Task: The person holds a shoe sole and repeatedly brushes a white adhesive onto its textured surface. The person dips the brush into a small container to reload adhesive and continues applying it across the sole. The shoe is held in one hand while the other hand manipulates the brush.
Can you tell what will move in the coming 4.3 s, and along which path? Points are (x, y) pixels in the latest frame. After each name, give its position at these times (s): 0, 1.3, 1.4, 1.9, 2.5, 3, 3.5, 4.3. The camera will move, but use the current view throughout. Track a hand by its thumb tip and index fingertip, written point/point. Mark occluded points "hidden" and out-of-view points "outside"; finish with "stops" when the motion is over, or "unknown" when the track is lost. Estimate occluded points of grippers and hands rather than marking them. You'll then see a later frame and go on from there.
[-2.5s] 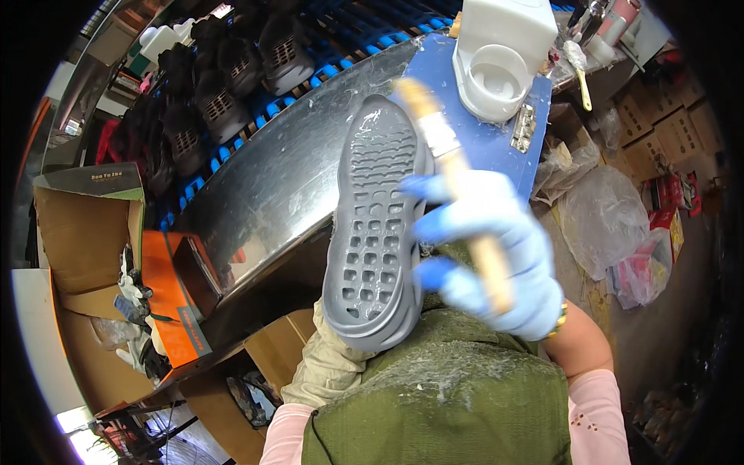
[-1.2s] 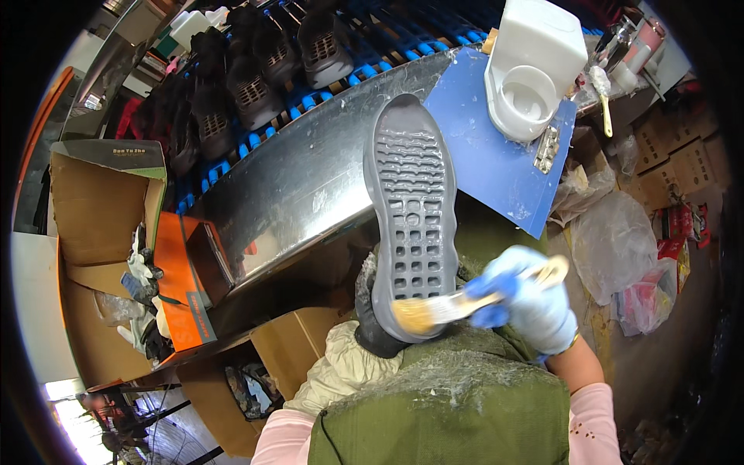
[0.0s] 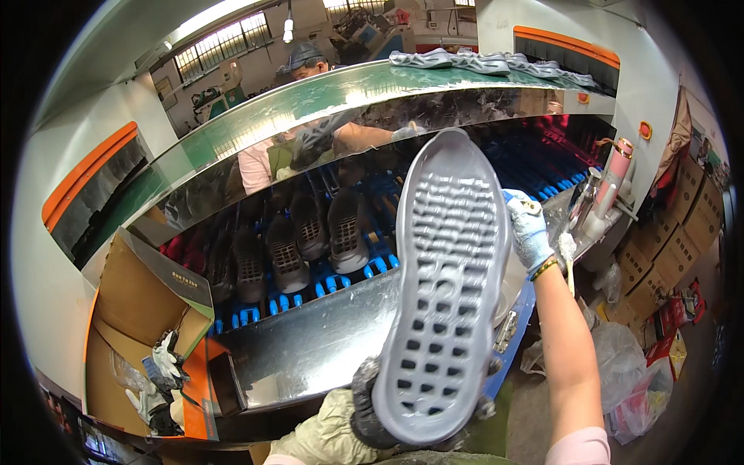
wooden-handled glue brush: (520, 203) (503, 203) (502, 203) (502, 201) (510, 294) (419, 321) (410, 344) (396, 408)
gray shoe sole: (446, 285) (420, 72) (420, 72) (420, 72) hidden hidden hidden hidden
gray shoe sole: (346, 232) (346, 232) (346, 232) (384, 301) (398, 394) (390, 391) (386, 401) (391, 391)
left hand: (401, 361)/(441, 359) (449, 256)/(449, 233) (389, 250)/(380, 226) (373, 352)/(368, 340) (368, 404)/(402, 402) (364, 404)/(398, 400) (361, 412)/(390, 410) (374, 412)/(381, 397)
right hand: (505, 194)/(495, 191) (505, 199)/(497, 194) (505, 200)/(498, 194) (507, 197)/(499, 191) (510, 285)/(505, 291) (417, 314)/(412, 317) (403, 343)/(401, 342) (385, 413)/(386, 405)

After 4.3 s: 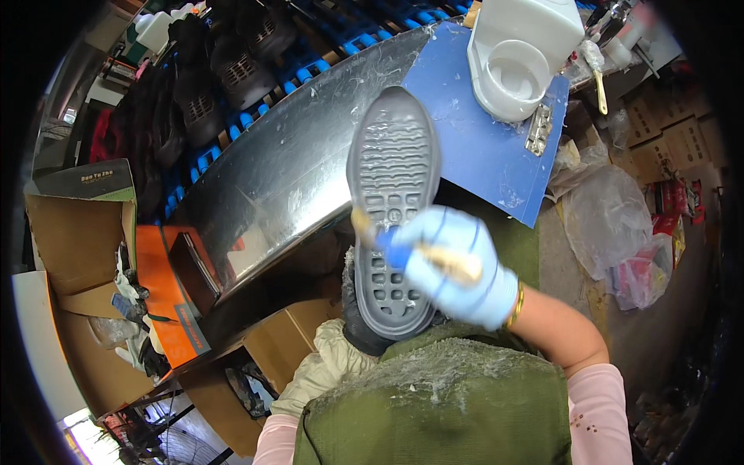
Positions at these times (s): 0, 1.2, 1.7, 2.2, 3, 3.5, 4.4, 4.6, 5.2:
wooden-handled glue brush: (413, 246) (469, 272) (501, 76) (575, 119) (447, 106) (435, 92) (477, 221) (496, 223) (499, 226)
gray shoe sole: (394, 215) (420, 184) (406, 192) (409, 191) (384, 211) (336, 213) (355, 208) (357, 198) (353, 173)
left hand: (375, 254)/(382, 228) (389, 217)/(421, 205) (395, 244)/(419, 232) (381, 218)/(426, 203) (362, 228)/(419, 208) (328, 226)/(373, 206) (364, 195)/(396, 184) (361, 193)/(394, 183) (318, 201)/(357, 169)
right hand: (396, 258)/(394, 243) (465, 285)/(457, 281) (481, 86)/(477, 85) (591, 106)/(573, 104) (432, 111)/(425, 102) (431, 105)/(416, 92) (457, 227)/(452, 217) (478, 215)/(477, 212) (479, 220)/(478, 218)

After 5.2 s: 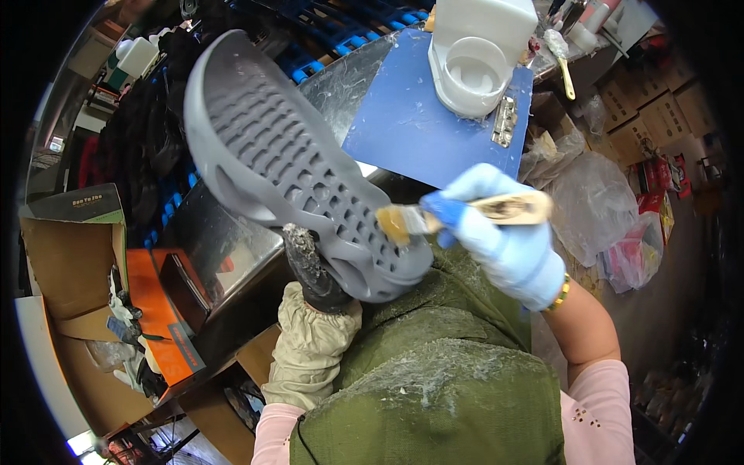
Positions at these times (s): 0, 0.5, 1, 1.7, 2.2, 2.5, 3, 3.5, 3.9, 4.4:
wooden-handled glue brush: (463, 214) (434, 239) (338, 198) (393, 71) (344, 252) (544, 156) (548, 53) (263, 149) (426, 138) outside
gray shoe sole: (302, 172) (329, 198) (353, 228) (390, 242) (402, 248) (382, 218) (323, 222) (337, 207) (326, 211) (300, 185)
left hand: (291, 211)/(326, 178) (312, 218)/(367, 193) (311, 231)/(362, 206) (356, 237)/(393, 217) (374, 258)/(408, 248) (358, 242)/(387, 233) (276, 261)/(335, 220) (332, 266)/(372, 233) (322, 253)/(354, 228) (272, 267)/(326, 231)
right hand: (441, 210)/(441, 209) (429, 238)/(416, 226) (363, 259)/(327, 245) (377, 114)/(363, 98) (381, 316)/(356, 313) (473, 243)/(504, 213) (527, 84)/(536, 62) (287, 234)/(260, 194) (488, 243)/(442, 203) outside

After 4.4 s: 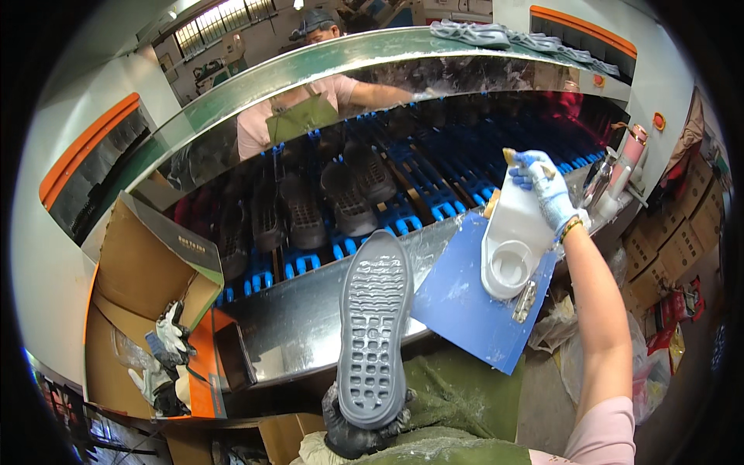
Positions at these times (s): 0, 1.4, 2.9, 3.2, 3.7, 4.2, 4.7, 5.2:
wooden-handled glue brush: (529, 165) (531, 161) (420, 416) (417, 323) (430, 410) (433, 392) (539, 272) (459, 398)
gray shoe sole: (374, 328) (420, 33) hidden hidden hidden hidden hidden hidden
gray shoe sole: (349, 200) (405, 235) (409, 359) (406, 363) (413, 356) (424, 347) (426, 345) (429, 342)
left hand: (338, 374)/(382, 362) (383, 275)/(380, 261) (391, 371)/(418, 373) (392, 373)/(416, 369) (391, 378)/(412, 363) (390, 364)/(421, 355) (397, 354)/(434, 352) (413, 353)/(441, 348)
right hand: (526, 157)/(519, 157) (540, 156)/(526, 149) (415, 418)/(413, 417) (409, 323)/(407, 319) (420, 418)/(417, 414) (427, 398)/(423, 392) (537, 262)/(531, 264) (462, 404)/(453, 402)

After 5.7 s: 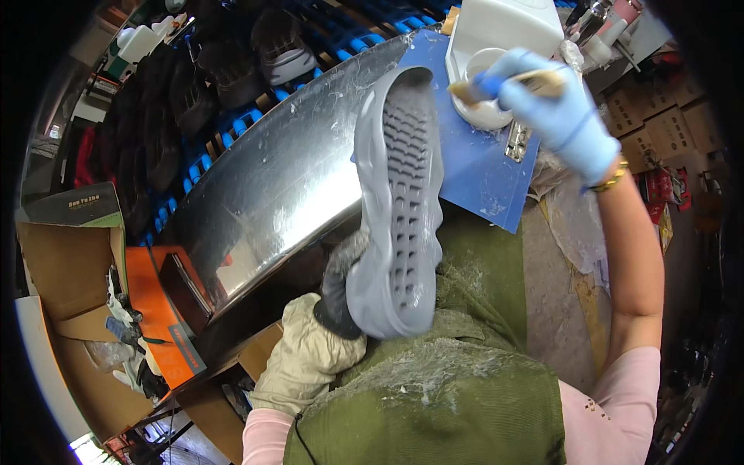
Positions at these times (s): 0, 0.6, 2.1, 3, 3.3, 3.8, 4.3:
wooden-handled glue brush: (506, 86) (511, 150) (441, 124) (489, 241) (511, 246) (489, 229) (476, 277)
gray shoe sole: (399, 203) (409, 216) (394, 232) (353, 186) (331, 165) (370, 192) (365, 204)
left hand: (385, 239)/(412, 216) (391, 242)/(437, 214) (376, 232)/(417, 218) (356, 209)/(390, 197) (336, 225)/(364, 190) (385, 222)/(418, 196) (413, 243)/(436, 224)
right hand: (491, 93)/(482, 92) (526, 132)/(505, 130) (434, 127)/(428, 121) (485, 235)/(482, 231) (509, 228)/(502, 235) (479, 227)/(473, 221) (471, 270)/(467, 270)

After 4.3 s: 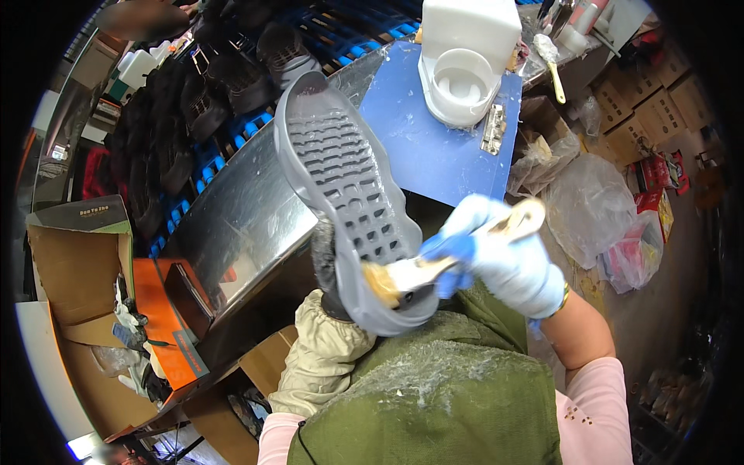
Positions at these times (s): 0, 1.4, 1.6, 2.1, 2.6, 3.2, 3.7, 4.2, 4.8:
wooden-handled glue brush: (451, 255) (462, 128) (351, 208) (464, 249) outside outside outside (493, 76) (384, 118)
gray shoe sole: (352, 203) (390, 241) (389, 244) (362, 230) (337, 191) hidden hidden hidden hidden
gray shoe sole: (286, 53) (286, 53) (286, 53) (286, 53) (286, 53) (286, 53) (308, 62) (363, 235) (345, 220)
left hand: (397, 237)/(422, 220) (370, 247)/(398, 240) (361, 248)/(398, 236) (326, 228)/(389, 207) (314, 243)/(368, 233) (366, 5)/outside (321, 159)/(304, 142) (332, 271)/(370, 251) (333, 255)/(371, 238)
right hand: (443, 247)/(443, 250) (467, 181)/(461, 152) (362, 286)/(350, 264) (446, 353)/(436, 332) outside outside outside (481, 71)/(485, 75) (382, 105)/(374, 114)

